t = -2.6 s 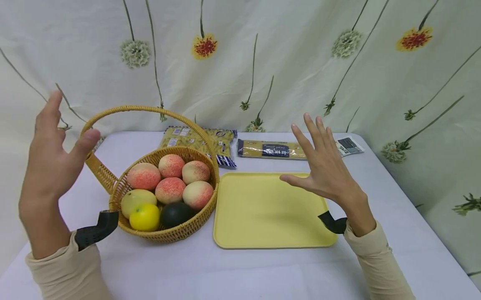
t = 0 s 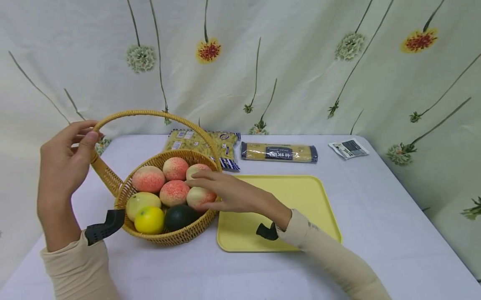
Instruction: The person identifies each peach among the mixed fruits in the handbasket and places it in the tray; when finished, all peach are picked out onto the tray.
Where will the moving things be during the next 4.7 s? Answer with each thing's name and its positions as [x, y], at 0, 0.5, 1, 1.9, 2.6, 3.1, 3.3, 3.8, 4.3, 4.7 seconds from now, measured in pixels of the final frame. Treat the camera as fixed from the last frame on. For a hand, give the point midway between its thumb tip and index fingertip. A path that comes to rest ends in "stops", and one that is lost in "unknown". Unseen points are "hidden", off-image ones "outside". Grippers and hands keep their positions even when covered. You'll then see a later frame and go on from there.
pink and cream peach: [201, 197] [199, 199] [198, 198] [197, 196] [195, 189] [205, 188] [212, 189] [227, 182] [236, 172] [239, 173]
right hand: [184, 196] [180, 200] [181, 201] [183, 198] [180, 189] [191, 186] [195, 185] [211, 183] [224, 172] [227, 171]

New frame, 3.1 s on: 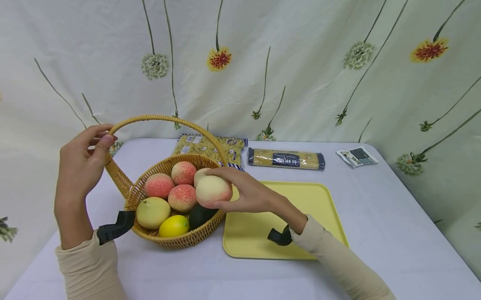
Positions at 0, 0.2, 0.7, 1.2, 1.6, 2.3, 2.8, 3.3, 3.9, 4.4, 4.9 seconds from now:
pink and cream peach: [213, 192] [221, 193] [235, 187] [244, 176] [247, 178] [250, 181] [248, 185] [246, 188] [246, 191] stops
right hand: [200, 189] [204, 189] [220, 187] [232, 177] [235, 175] [239, 178] [236, 181] [235, 185] stops

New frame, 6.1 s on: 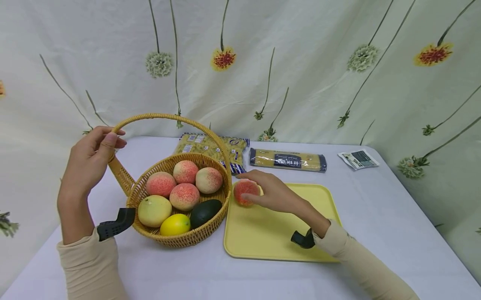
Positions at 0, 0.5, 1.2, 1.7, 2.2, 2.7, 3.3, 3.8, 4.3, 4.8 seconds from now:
right hand: [230, 186] [211, 195] [186, 194] [180, 192] [175, 191] [170, 193] stops

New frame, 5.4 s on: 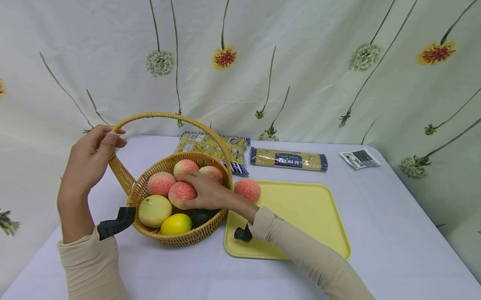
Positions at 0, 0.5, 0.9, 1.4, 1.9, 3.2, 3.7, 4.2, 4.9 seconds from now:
pink and cream peach: [183, 195] [181, 195] [190, 191] [201, 191] [209, 197] [237, 193] [247, 192] [255, 189] [265, 186]
right hand: [169, 191] [167, 191] [176, 188] [190, 188] [198, 192] [226, 191] [234, 188] [243, 184] [253, 181]

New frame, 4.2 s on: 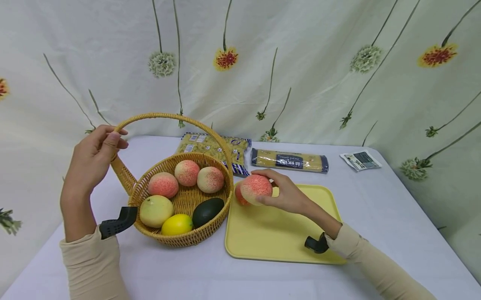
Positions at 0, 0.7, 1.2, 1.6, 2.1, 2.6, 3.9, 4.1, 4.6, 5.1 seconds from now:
pink and cream peach: [256, 190] [266, 187] [272, 186] [274, 187] [276, 189] [277, 190] [279, 194] stops
right hand: [244, 185] [254, 182] [260, 181] [263, 183] [264, 183] [266, 184] [267, 188] stops

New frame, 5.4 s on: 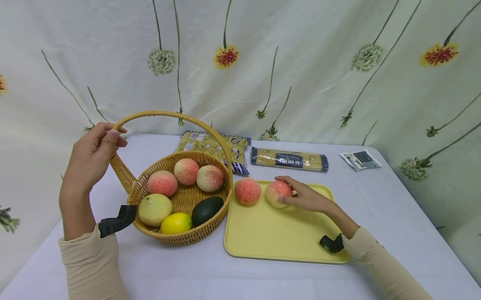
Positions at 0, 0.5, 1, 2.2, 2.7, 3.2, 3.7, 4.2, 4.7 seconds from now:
pink and cream peach: [210, 178] [210, 178] [210, 178] [210, 178] [210, 178] [208, 179] [199, 188] [198, 188] [195, 191]
right hand: [267, 188] [267, 180] [264, 176] [222, 194] [196, 189] [182, 181] [183, 177] [183, 183] [181, 188]

